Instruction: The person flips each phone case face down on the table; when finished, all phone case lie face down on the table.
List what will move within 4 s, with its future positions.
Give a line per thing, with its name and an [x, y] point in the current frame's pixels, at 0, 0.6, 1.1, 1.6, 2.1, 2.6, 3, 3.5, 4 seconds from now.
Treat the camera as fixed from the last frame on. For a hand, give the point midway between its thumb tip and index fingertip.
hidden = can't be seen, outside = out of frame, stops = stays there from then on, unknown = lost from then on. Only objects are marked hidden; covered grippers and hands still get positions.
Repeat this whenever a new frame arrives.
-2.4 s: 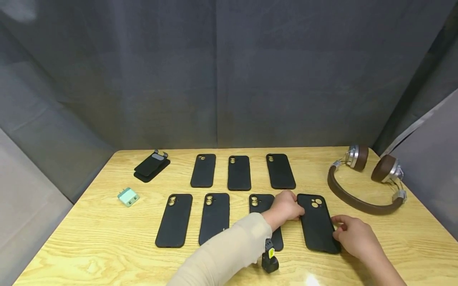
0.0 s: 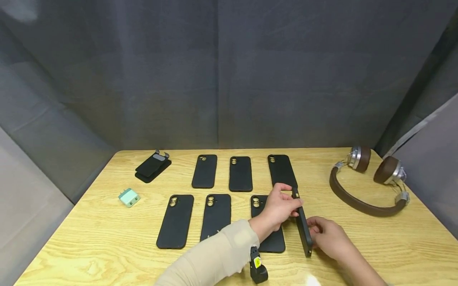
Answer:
black phone case: [303, 223] [304, 224] [305, 222] [310, 215] [314, 201] [312, 207] [312, 214] [313, 218] [313, 218]
left hand: [303, 193] [305, 193] [306, 193] [304, 195] [305, 200] [301, 205] [302, 214] [304, 220] [303, 218]
right hand: [312, 226] [314, 219] [310, 224] [317, 217] [329, 207] [331, 212] [332, 217] [332, 222] [329, 222]

